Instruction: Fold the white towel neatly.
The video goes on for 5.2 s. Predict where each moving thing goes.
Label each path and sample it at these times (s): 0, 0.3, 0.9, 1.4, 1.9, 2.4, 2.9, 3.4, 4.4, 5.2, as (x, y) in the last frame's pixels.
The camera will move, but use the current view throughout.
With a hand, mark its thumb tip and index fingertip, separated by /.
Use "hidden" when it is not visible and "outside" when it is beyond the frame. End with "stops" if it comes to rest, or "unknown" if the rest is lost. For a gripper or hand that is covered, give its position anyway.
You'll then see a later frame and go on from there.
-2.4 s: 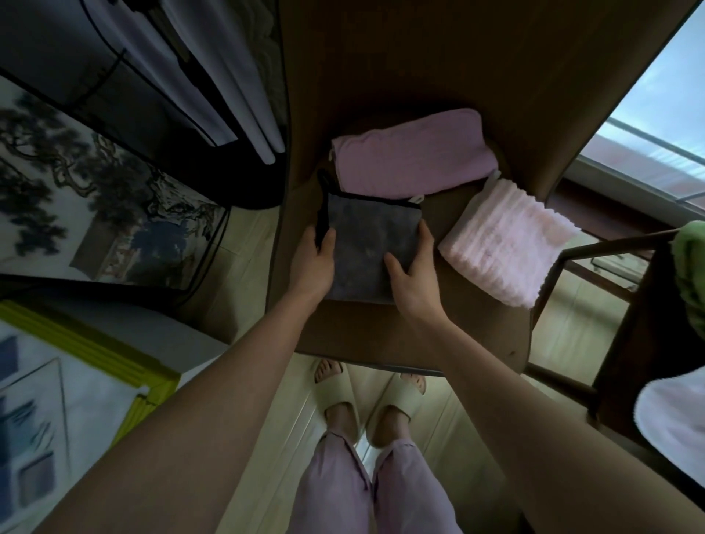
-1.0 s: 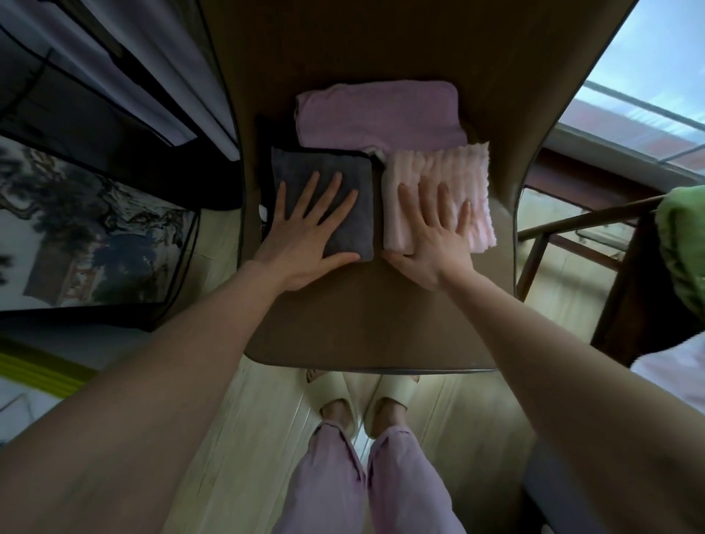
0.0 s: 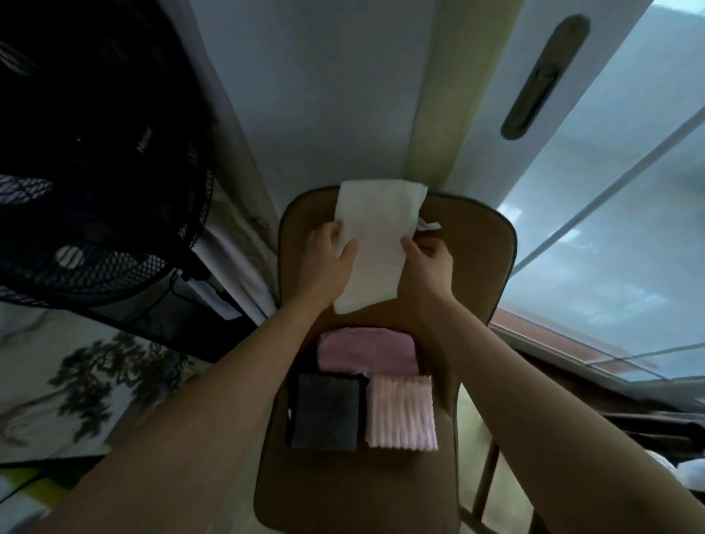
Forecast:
white towel with orange prints: (374, 242) (373, 251) (335, 346) outside outside outside outside outside (366, 457) (349, 457)
left hand: (353, 236)/(341, 223) (350, 256)/(339, 239) (294, 426)/(279, 358) outside outside outside outside (202, 444)/(220, 416) (258, 419)/(269, 410) (294, 420)/(298, 418)
right hand: (404, 237)/(411, 239) (392, 249)/(390, 261) (427, 298)/(406, 278) outside outside outside outside outside (474, 449)/(463, 454) (420, 448)/(413, 447)

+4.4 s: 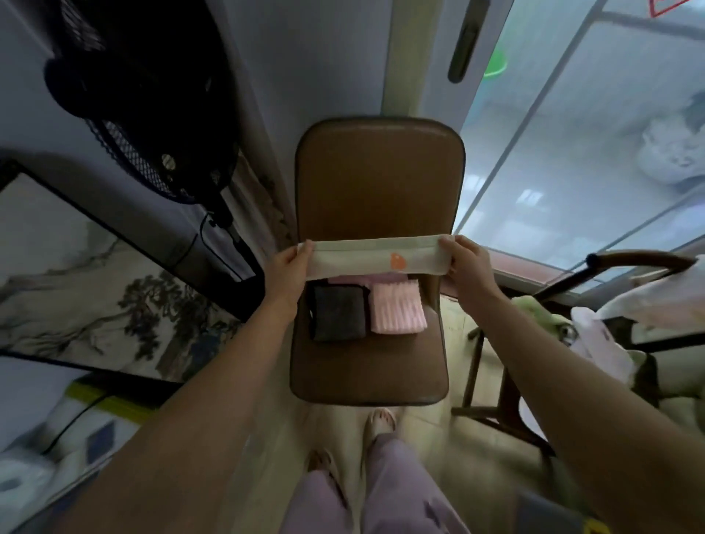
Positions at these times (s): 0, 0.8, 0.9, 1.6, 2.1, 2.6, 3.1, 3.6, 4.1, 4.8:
white towel with orange prints: (377, 257) (363, 312) (364, 306) (364, 311) (359, 305) (360, 311) (360, 314) (366, 278) (369, 322) (368, 299)
left hand: (310, 238)/(313, 244) (321, 290)/(323, 295) (324, 283)/(327, 288) (325, 276)/(327, 280) (322, 294)/(319, 290) (319, 344)/(310, 349) (322, 343)/(310, 346) (318, 275)/(311, 277) (313, 332)/(314, 325) (330, 289)/(331, 293)
right hand: (438, 240)/(433, 244) (411, 298)/(407, 300) (406, 288)/(402, 289) (394, 277)/(393, 280) (388, 299)/(392, 293) (388, 347)/(406, 346) (391, 343)/(402, 346) (412, 272)/(411, 270) (419, 330)/(420, 327) (407, 295)/(407, 295)

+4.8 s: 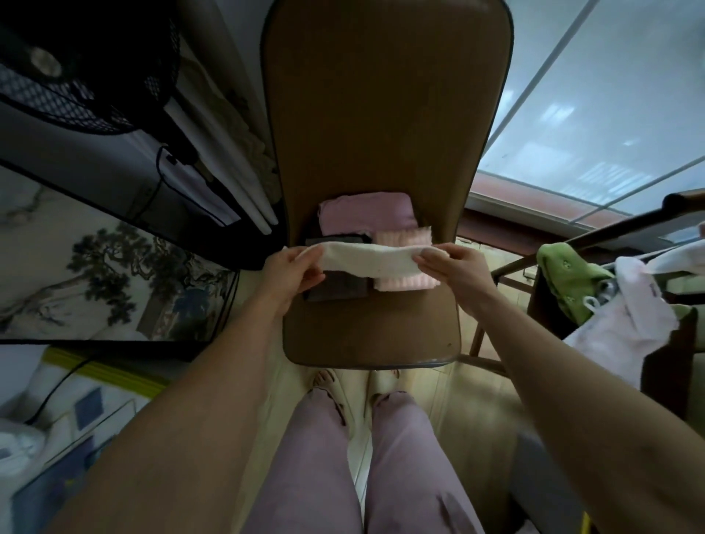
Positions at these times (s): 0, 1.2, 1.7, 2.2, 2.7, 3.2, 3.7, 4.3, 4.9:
dark gray towel: (336, 282) (336, 282) (336, 282) (336, 282) (336, 282) (336, 282) (336, 282) (333, 269) (333, 324)
pink ribbed towel: (403, 260) (403, 260) (403, 260) (403, 260) (403, 260) (403, 260) (403, 260) (403, 269) (407, 288)
white towel with orange prints: (370, 260) (374, 197) (369, 288) (369, 288) (369, 288) (371, 269) (369, 268) (370, 299) (376, 294)
left hand: (320, 249)/(322, 252) (311, 178)/(312, 190) (324, 285)/(320, 292) (331, 265)/(325, 266) (332, 265)/(326, 265) (331, 243)/(321, 241) (332, 253)/(325, 254) (332, 284)/(323, 285) (338, 262)/(329, 258)
right hand: (421, 254)/(421, 252) (444, 175)/(443, 176) (423, 276)/(420, 278) (421, 275)/(417, 279) (408, 276)/(419, 271) (414, 244)/(420, 240) (380, 258)/(384, 235) (376, 287)/(383, 263) (409, 287)/(415, 280)

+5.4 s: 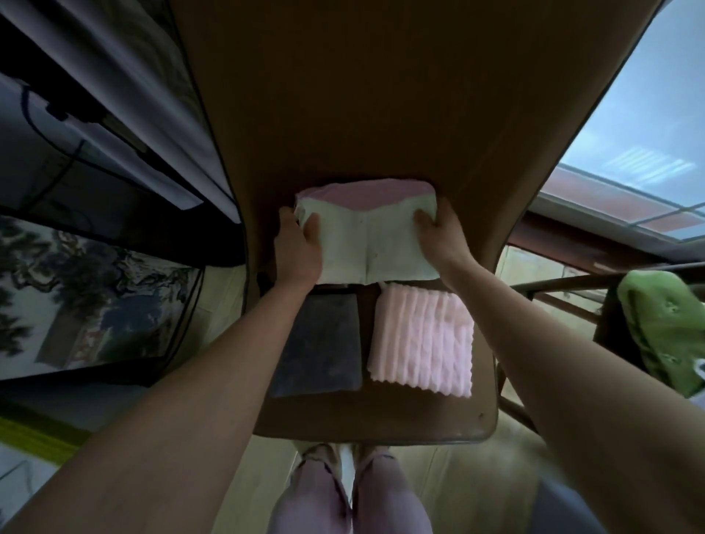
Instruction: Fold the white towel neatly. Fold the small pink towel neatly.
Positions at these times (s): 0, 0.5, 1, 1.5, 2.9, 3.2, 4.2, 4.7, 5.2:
white towel with orange prints: (367, 244) (371, 248) (372, 235) (374, 234) (329, 218) stops
small pale pink embroidered towel: hidden hidden hidden hidden outside (692, 424) outside outside outside
left hand: (312, 212)/(306, 210) (303, 217)/(295, 217) (313, 212)/(299, 198) (364, 236)/(352, 200) outside outside unknown
right hand: (419, 207)/(422, 194) (435, 217)/(439, 208) (422, 214)/(437, 194) (387, 242)/(405, 205) outside outside unknown

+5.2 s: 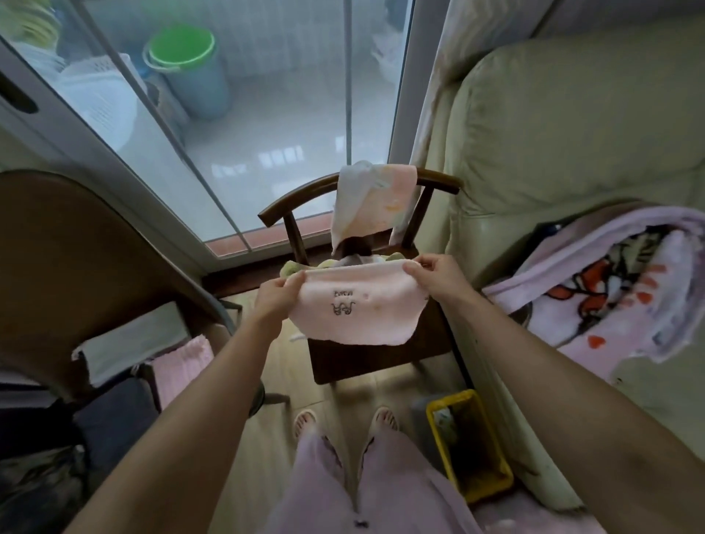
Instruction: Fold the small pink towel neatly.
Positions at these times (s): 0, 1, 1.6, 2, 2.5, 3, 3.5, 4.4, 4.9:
small pale pink embroidered towel: (358, 303) (373, 329) (363, 218) (346, 299) (342, 299) (345, 295) (344, 298) (363, 293) (359, 295)
left hand: (303, 270)/(304, 281) (331, 294)/(334, 304) (304, 170)/(315, 185) (305, 294)/(309, 306) (306, 282)/(310, 288) (308, 260)/(309, 265) (313, 278)/(312, 289) (354, 293)/(351, 278) (349, 328)/(351, 315)
right hand: (403, 263)/(403, 275) (426, 294)/(424, 302) (435, 175)/(432, 182) (400, 296)/(394, 300) (378, 278)/(376, 281) (373, 263)/(373, 268) (373, 276)/(374, 286) (369, 294)/(377, 278) (369, 335)/(373, 321)

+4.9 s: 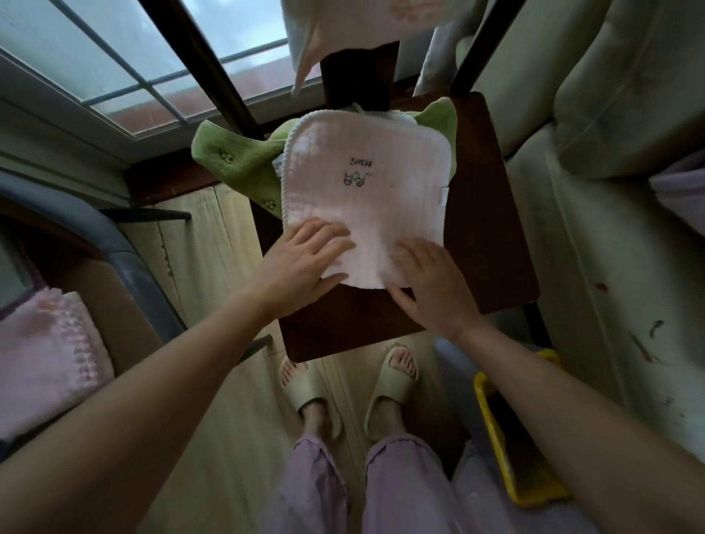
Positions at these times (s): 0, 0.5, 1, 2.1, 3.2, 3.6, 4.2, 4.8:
small pale pink embroidered towel: (366, 198) (365, 187) (367, 179) (367, 160) (458, 260) (462, 263) (459, 261) (462, 255)
left hand: (347, 270)/(351, 241) (348, 278)/(354, 238) (340, 200)/(325, 222) (291, 118)/(279, 131) (383, 236)/(373, 227) (434, 274)/(436, 247) (432, 235)/(416, 237) (436, 245)/(436, 224)
right hand: (387, 279)/(393, 249) (406, 232)/(400, 228) (406, 222)/(419, 192) (442, 142)/(447, 150) (530, 210)/(533, 214) (482, 254)/(479, 225) (490, 222)/(487, 218) (487, 213)/(484, 198)

